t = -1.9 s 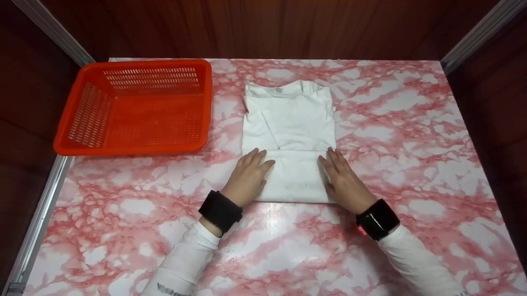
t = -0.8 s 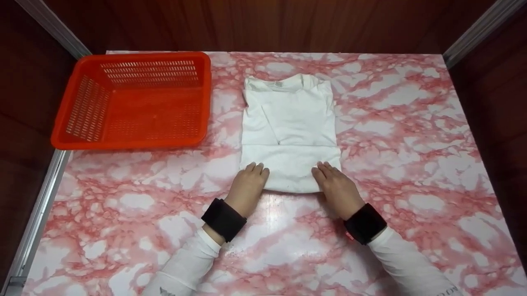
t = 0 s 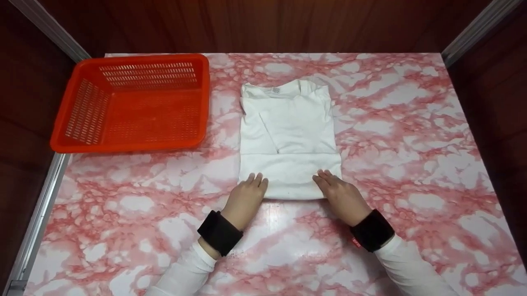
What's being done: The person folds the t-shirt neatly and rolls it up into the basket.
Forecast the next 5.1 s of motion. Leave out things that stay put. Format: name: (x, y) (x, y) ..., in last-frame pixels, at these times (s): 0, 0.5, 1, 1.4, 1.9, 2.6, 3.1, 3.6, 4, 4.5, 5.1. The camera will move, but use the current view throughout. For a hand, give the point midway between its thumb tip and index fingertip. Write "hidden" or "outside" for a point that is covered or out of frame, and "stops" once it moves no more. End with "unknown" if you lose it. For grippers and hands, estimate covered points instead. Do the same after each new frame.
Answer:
white t-shirt: (290, 141) (290, 153) (290, 168) (290, 176) (291, 185) (290, 178) (290, 167) (290, 163) stops
left hand: (265, 182) (264, 196) (264, 212) (265, 222) (265, 231) (261, 221) (255, 173) (255, 152) (253, 145) (261, 160) (261, 186)
right hand: (324, 181) (328, 194) (329, 211) (329, 223) (330, 230) (331, 219) (337, 173) (330, 150) (328, 148) (322, 168) (323, 185)

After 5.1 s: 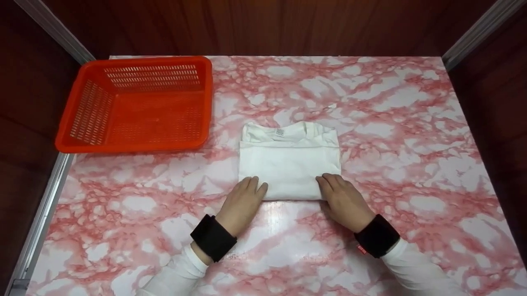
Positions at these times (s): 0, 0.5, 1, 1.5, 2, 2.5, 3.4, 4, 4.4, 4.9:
white t-shirt: (290, 163) (290, 162) (290, 167) (289, 182) (290, 197) (293, 209) (296, 174) (293, 170) stops
left hand: (263, 188) (264, 181) (264, 186) (263, 202) (262, 218) (260, 228) (260, 147) (252, 141) (247, 153) (255, 159)
right hand: (324, 186) (323, 182) (323, 188) (325, 204) (322, 221) (330, 233) (342, 153) (339, 144) (346, 153) (337, 158)

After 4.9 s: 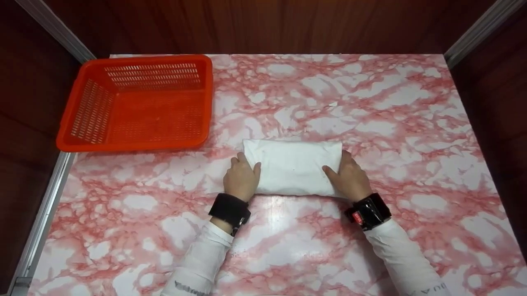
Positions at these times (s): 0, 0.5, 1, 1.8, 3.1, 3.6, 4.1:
white t-shirt: (292, 168) (290, 167) (286, 165) (207, 104) (161, 115) (159, 120) (165, 120)
left hand: (255, 158) (258, 157) (253, 152) (167, 94) (139, 100) (134, 111) (134, 106)
right hand: (338, 156) (330, 156) (329, 149) (255, 80) (182, 95) (184, 99) (193, 102)

